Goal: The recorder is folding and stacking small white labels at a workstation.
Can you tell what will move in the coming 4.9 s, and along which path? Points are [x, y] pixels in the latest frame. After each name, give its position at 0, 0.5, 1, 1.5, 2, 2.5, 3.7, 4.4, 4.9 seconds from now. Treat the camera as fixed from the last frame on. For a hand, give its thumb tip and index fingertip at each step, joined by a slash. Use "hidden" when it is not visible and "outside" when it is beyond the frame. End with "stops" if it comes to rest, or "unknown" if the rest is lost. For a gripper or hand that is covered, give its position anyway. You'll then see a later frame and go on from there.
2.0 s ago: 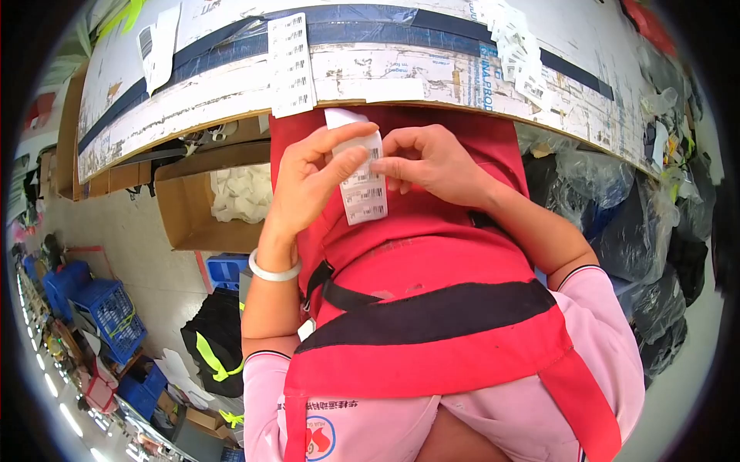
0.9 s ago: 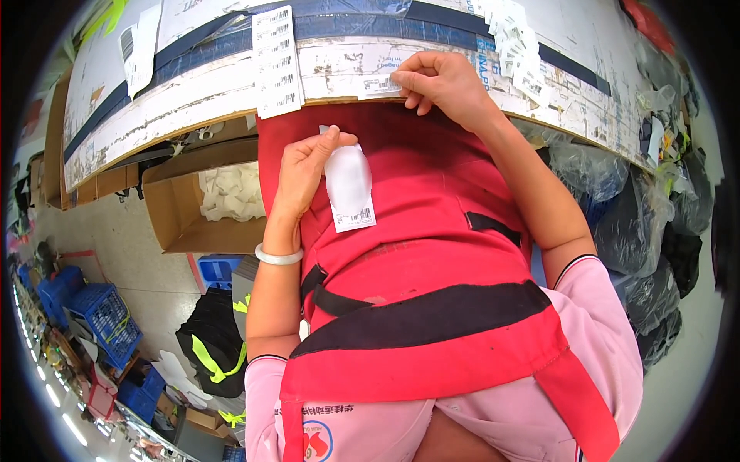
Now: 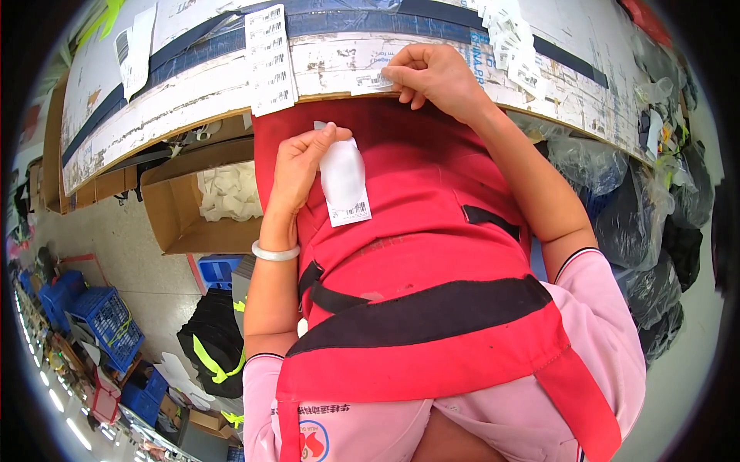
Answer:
white label backing strip: [343, 177] [350, 168] [342, 176] [357, 163] [362, 153] [357, 174] [358, 175] [349, 177] [352, 162]
small barcode sticker: [372, 80] [379, 76] [520, 80] [526, 76] [526, 76] [526, 76] [526, 76] hidden hidden
small barcode sticker: hidden [349, 159] [340, 167] [358, 146] [361, 134] [375, 79] [373, 80] [479, 63] [525, 77]
small barcode sticker: hidden [355, 178] [347, 187] [362, 168] [369, 156] [363, 185] [362, 185] [354, 186] [358, 171]
small barcode sticker: [349, 210] [362, 198] [354, 208] [369, 186] [375, 172] [369, 206] [369, 206] [363, 206] [368, 192]
left hand: [331, 127]/[348, 136] [329, 123]/[347, 122] [329, 148]/[339, 132] [343, 148]/[352, 136] [337, 138]/[361, 154] [339, 130]/[359, 144] [341, 133]/[358, 143] [330, 137]/[350, 141] [350, 148]/[357, 135]
right hand: [387, 71]/[390, 77] [396, 67]/[395, 74] [529, 79]/[539, 83] [373, 155]/[374, 161] [378, 122]/[377, 124] [389, 69]/[391, 75] [386, 71]/[390, 77] [501, 63]/[498, 66] [442, 115]/[441, 112]

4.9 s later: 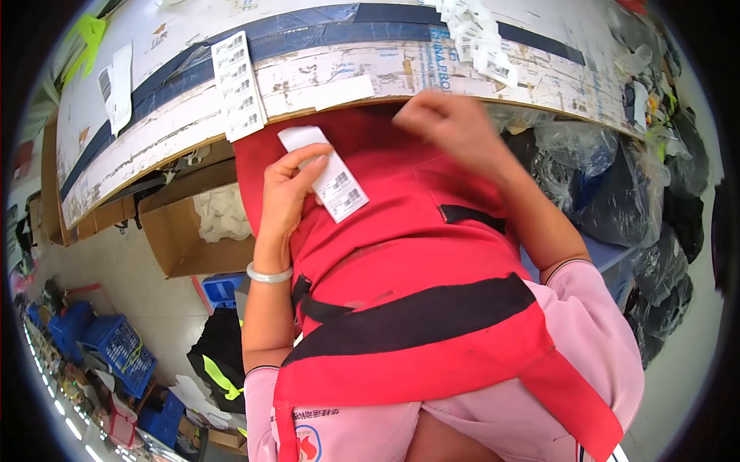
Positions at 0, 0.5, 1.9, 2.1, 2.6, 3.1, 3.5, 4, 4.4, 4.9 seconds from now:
white label backing strip: [327, 176] [324, 159] [334, 179] [333, 178] [329, 180] [325, 182] [331, 171] [314, 151] [319, 154] [322, 163]
small barcode sticker: [334, 184] [321, 163] [332, 95] [332, 95] [330, 96] [438, 62] [484, 62] [491, 68] stops
small barcode sticker: [346, 203] [342, 175] [351, 203] [350, 203] [346, 203] [342, 203] [352, 200] [330, 163] [338, 166] [338, 90]
left hand: [323, 162]/[329, 149] [334, 169]/[338, 168] [319, 153]/[337, 162] [320, 154]/[337, 162] unknown
right hand: [405, 119]/[406, 115] [345, 155]/[345, 156] [344, 81]/[352, 87] [344, 82]/[352, 88] [341, 84]/[349, 89] [449, 59]/[449, 66] [487, 69]/[499, 68] [345, 165]/[347, 168] [353, 150]/[351, 151] [351, 79]/[356, 84]

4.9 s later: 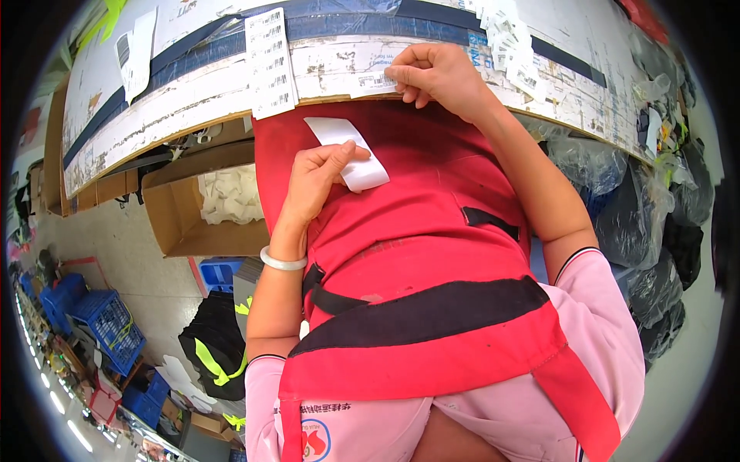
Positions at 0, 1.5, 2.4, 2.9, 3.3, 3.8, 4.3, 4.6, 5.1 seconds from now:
white label backing strip: [349, 151] [353, 151] [224, 200] hidden hidden hidden hidden hidden hidden
white label backing strip: [271, 64] [271, 64] [271, 64] [269, 66] [256, 77] [321, 186] [331, 197] [332, 191] [343, 178]
small barcode sticker: hidden hidden hidden hidden hidden [325, 132] [331, 140] [336, 143] [380, 77]
small barcode sticker: hidden hidden hidden hidden hidden [325, 153] [336, 165] [337, 165] [359, 147]
small barcode sticker: hidden hidden hidden hidden hidden [323, 178] [333, 189] [334, 189] [352, 165]
small barcode sticker: hidden hidden hidden hidden hidden [321, 199] [331, 212] [332, 210] [344, 186]
left hand: [348, 143]/[365, 158] [356, 151]/[367, 156] [229, 197]/[232, 185] [246, 215]/[243, 210] [250, 165]/[268, 153] [317, 159]/[328, 156] [336, 145]/[345, 144] [343, 148]/[340, 140] [354, 146]/[359, 145]
right hand: [390, 70]/[393, 76] [401, 72]/[400, 81] [461, 76]/[459, 64] [295, 113]/[281, 87] [297, 120]/[291, 113] [348, 126]/[348, 129] [363, 135]/[354, 141] [353, 151]/[344, 157] [403, 77]/[401, 82]

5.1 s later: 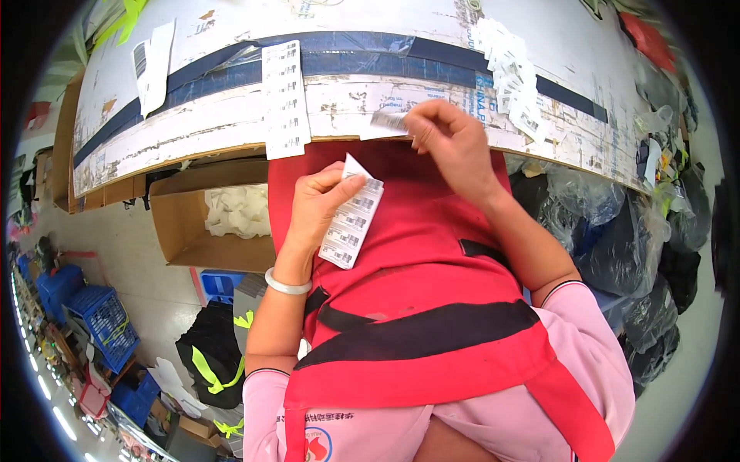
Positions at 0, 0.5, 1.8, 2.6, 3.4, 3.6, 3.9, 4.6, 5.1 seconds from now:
white label backing strip: [350, 215] [341, 211] [339, 212] [339, 211] [337, 210] [340, 209] [329, 212] [356, 210] [343, 215]
small barcode sticker: [390, 120] [362, 103] [397, 91] [383, 126] [382, 128] [394, 121] [517, 117] [528, 124] [528, 124]
small barcode sticker: [367, 185] [347, 178] [346, 180] [347, 179] [347, 179] [351, 177] [345, 180] [372, 182] [364, 189]
small barcode sticker: [358, 202] [344, 195] [342, 195] [342, 194] [342, 192] [344, 191] [334, 195] [362, 196] [341, 193]
small barcode sticker: [350, 221] [341, 214] [339, 214] [338, 212] [337, 212] [340, 210] [331, 213] [357, 215] [343, 214]
left hand: [361, 184]/[366, 183] [340, 174]/[348, 174] [340, 173]/[346, 176] [340, 172]/[347, 175] [338, 171]/[345, 174] [342, 170]/[348, 174] [331, 172]/[337, 171] [361, 178]/[362, 182] [327, 161]/[340, 169]
right hand: [412, 122]/[409, 125] [378, 144]/[366, 101] [412, 127]/[417, 97] [398, 118]/[399, 122] [394, 120]/[397, 125] [409, 116]/[409, 123] [527, 112]/[526, 118] [386, 180]/[382, 179] [375, 184]/[375, 179]

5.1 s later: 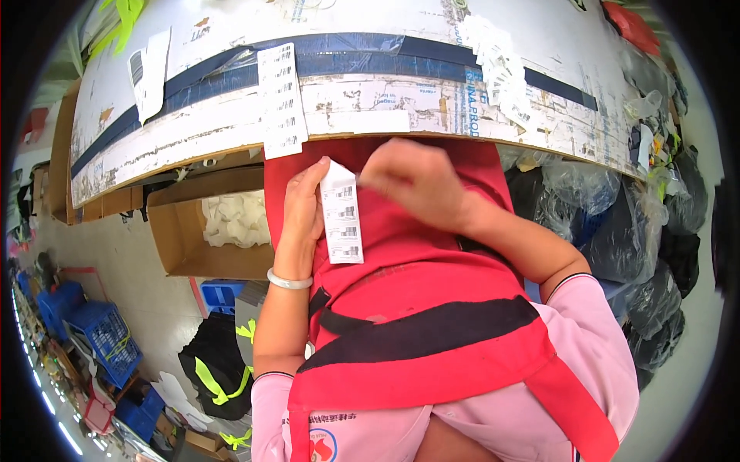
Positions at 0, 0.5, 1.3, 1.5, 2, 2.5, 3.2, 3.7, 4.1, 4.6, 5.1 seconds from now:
white label backing strip: [341, 214] [347, 212] [347, 211] [347, 211] [348, 211] [348, 214] [362, 212] [364, 208] [348, 209] [347, 210] hidden
small barcode sticker: [362, 178] [374, 120] [373, 120] [372, 121] [403, 119] [517, 116] stops
small barcode sticker: [339, 192] [346, 192] [345, 191] [345, 191] [346, 191] [347, 198] [352, 190] [355, 170] [374, 118] stops
small barcode sticker: [341, 213] [348, 211] [347, 210] [347, 210] [348, 210] [348, 219] [361, 211] [363, 200] [347, 205] [346, 204] hidden
right hand: [372, 177]/[372, 173] [394, 115]/[394, 121] [388, 114]/[392, 119] [387, 114]/[391, 121] [425, 115]/[423, 120] [525, 116]/[540, 123] [374, 197]/[374, 202] [378, 161]/[375, 162] [392, 111]/[393, 116] stops

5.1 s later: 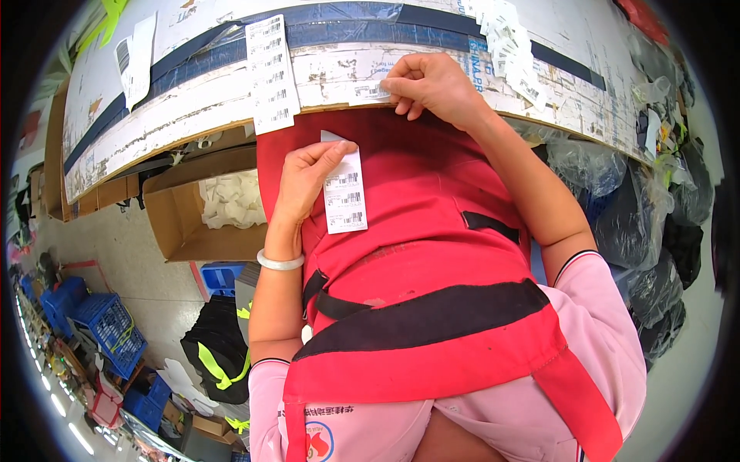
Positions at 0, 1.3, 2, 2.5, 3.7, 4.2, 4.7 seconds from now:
small barcode sticker: hidden [359, 167] [357, 148] [383, 51] [371, 94] stops
right hand: [385, 83]/[389, 89] [390, 171]/[395, 175] [377, 138]/[376, 135] [402, 64]/[400, 50] [384, 85]/[386, 90] stops

